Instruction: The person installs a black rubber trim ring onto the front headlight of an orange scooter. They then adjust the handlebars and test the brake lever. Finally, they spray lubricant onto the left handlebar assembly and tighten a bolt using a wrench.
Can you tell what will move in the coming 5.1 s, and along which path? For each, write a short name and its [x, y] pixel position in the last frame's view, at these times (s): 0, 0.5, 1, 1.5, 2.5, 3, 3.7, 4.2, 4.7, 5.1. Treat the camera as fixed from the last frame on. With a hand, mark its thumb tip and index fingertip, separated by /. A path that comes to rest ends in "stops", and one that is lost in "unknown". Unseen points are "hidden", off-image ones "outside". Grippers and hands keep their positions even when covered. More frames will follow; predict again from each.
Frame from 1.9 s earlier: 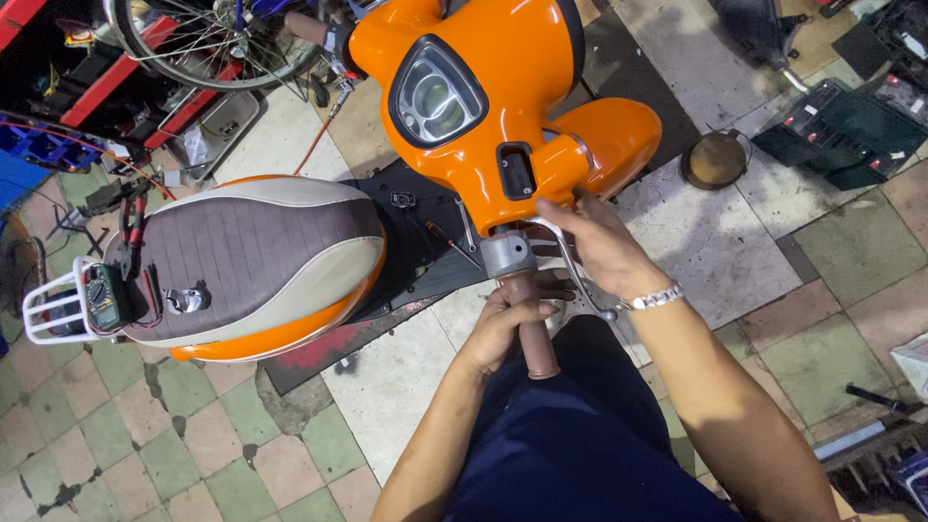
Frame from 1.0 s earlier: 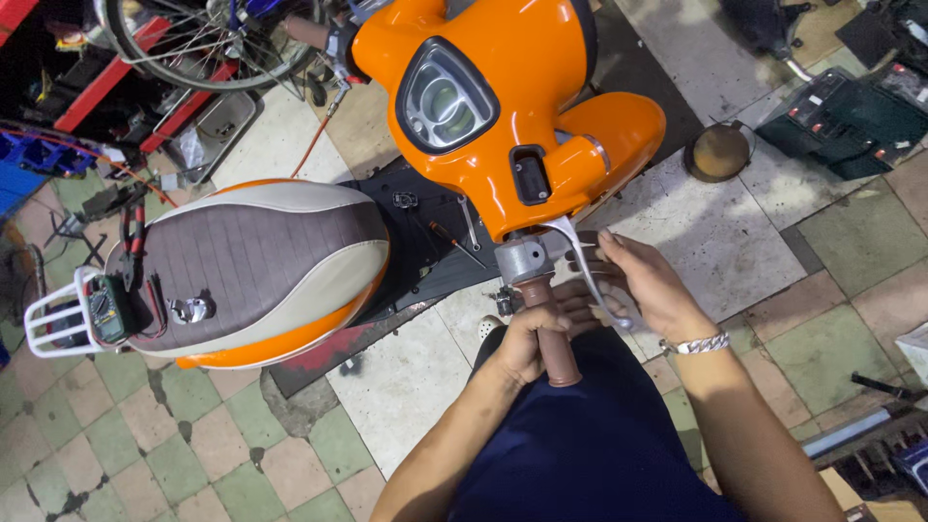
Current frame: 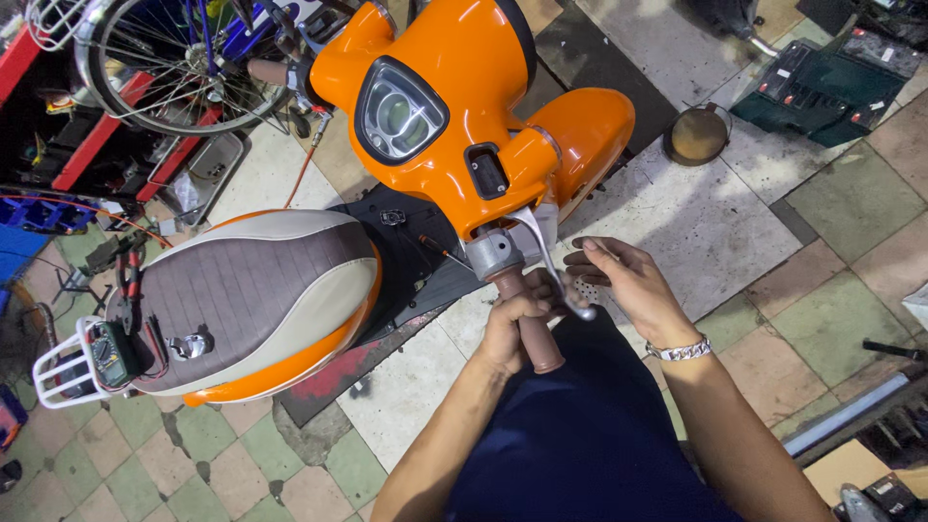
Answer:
orange scooter handlebar assembly: [420, 128] [420, 126] [418, 134] [359, 133] [430, 142] [386, 162] [369, 164] [382, 165] [388, 159] [395, 161]
ignition key with ring: hidden hidden hidden hidden [425, 230] [312, 233] stops
left hand: [541, 310]/[564, 278] [538, 309]/[572, 266] [541, 312]/[564, 274] [407, 315]/[413, 268] [285, 97]/[294, 56] [298, 83]/[314, 45] [289, 64]/[304, 31] [285, 67]/[305, 28] [294, 70]/[310, 46] [299, 70]/[308, 53]
right hand: [589, 244]/[576, 249] [594, 250]/[580, 252] [587, 259]/[589, 245] [424, 313]/[470, 261] [446, 220]/[439, 233] [355, 315]/[410, 342] [340, 309]/[383, 342] [393, 351]/[410, 361] [399, 344]/[417, 354] [409, 352]/[427, 354]

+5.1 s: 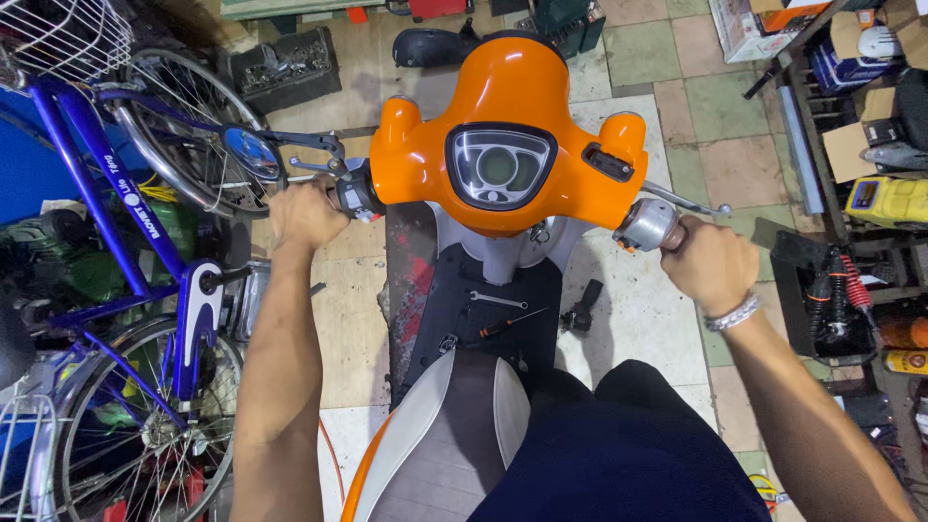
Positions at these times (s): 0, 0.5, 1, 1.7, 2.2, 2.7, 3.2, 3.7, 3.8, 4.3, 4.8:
left hand: [333, 213]/[323, 199] [349, 218]/[341, 189] [366, 226]/[345, 212] [355, 208]/[337, 204] [360, 227]/[345, 208] [357, 212]/[338, 203] [365, 225]/[344, 202] [379, 245]/[348, 202] [379, 245]/[348, 204] stops
right hand: [670, 245]/[677, 235] [667, 251]/[683, 244] [620, 258]/[668, 199] [615, 248]/[667, 209] [621, 247]/[665, 194] [617, 246]/[672, 192] [618, 246]/[667, 195] [620, 244]/[669, 192] stops

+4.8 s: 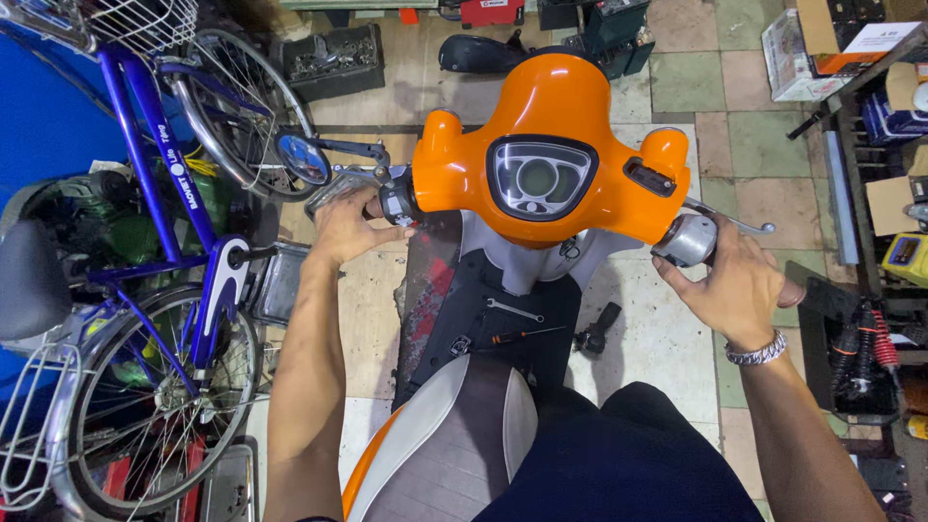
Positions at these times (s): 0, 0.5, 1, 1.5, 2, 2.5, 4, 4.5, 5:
left hand: [408, 237]/[380, 198] [408, 238]/[384, 204] [412, 238]/[381, 198] [414, 245]/[378, 208] [413, 242]/[375, 216] [414, 238]/[380, 205] [416, 238]/[385, 191] [412, 234]/[382, 204] [415, 241]/[384, 201]

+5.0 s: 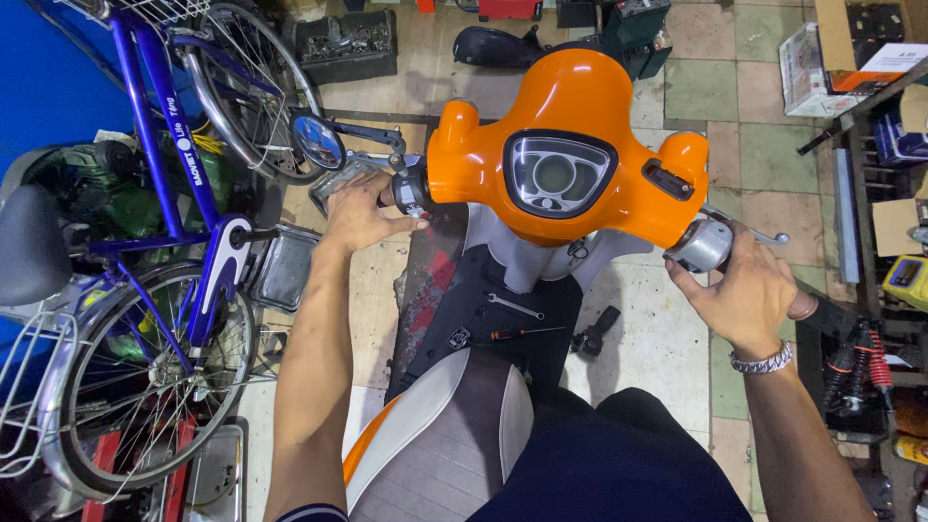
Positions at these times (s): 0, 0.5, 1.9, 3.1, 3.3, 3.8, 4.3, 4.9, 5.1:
orange scooter handlebar assembly: [563, 168] [561, 164] [558, 165] [559, 149] [559, 149] [559, 149] [568, 161] [575, 170] [572, 169]
left hand: [424, 230]/[395, 187] [420, 222]/[394, 186] [424, 230]/[380, 167] [527, 318]/[520, 310] [538, 311]/[530, 304] [465, 261]/[436, 249] [440, 219]/[405, 176] [446, 232]/[407, 178] [445, 232]/[408, 181]
right hand: [667, 268]/[729, 224] [665, 267]/[730, 225] [597, 297]/[600, 276] [570, 226]/[572, 240] [578, 221]/[572, 232] [579, 231]/[570, 234] [572, 246]/[575, 245] [586, 249]/[583, 249] [593, 237]/[581, 245]

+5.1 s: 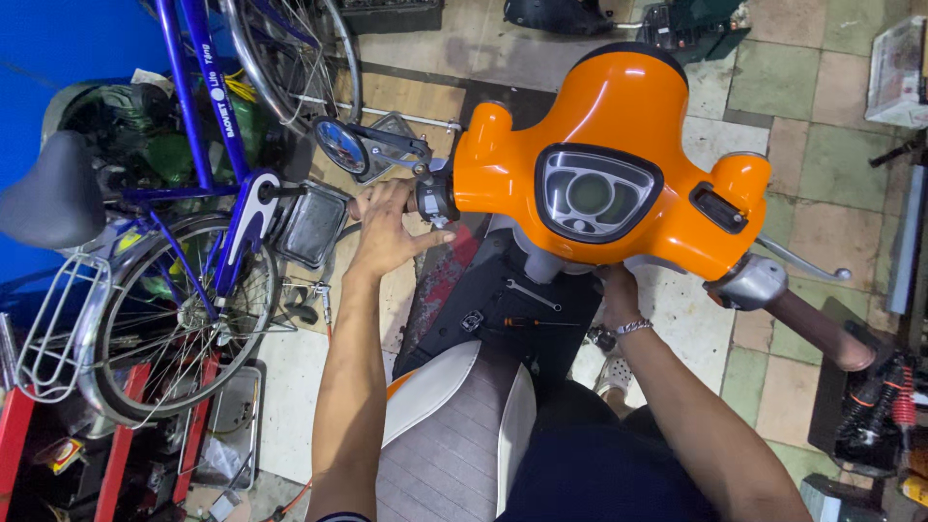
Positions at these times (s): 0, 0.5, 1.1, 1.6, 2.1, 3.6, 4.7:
right hand: [613, 252]/[599, 257] [604, 247]/[594, 262] [606, 246]/[593, 261] [610, 247]/[596, 265] [621, 253]/[598, 279] [602, 272]/[569, 280] [571, 286]/[554, 295]

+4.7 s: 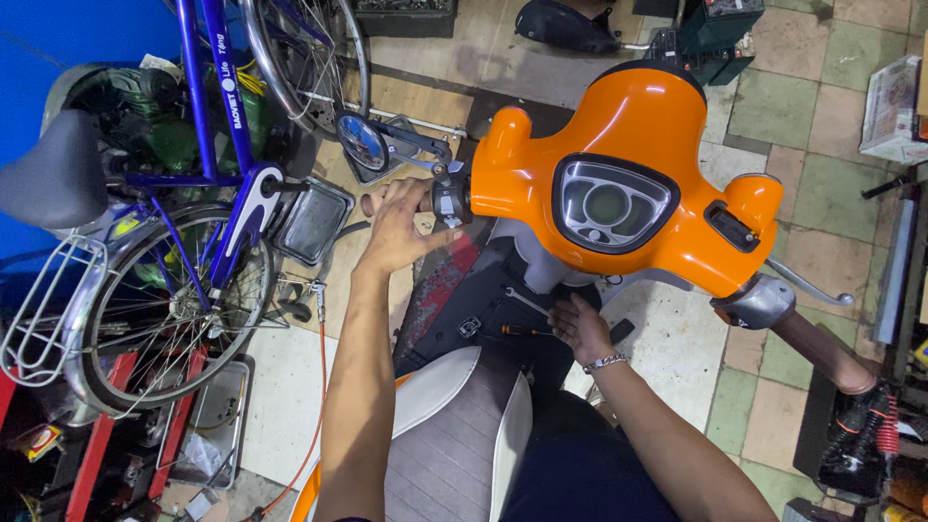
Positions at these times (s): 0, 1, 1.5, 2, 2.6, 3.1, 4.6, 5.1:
right hand: [575, 296]/[558, 304] [624, 267]/[606, 274] stops

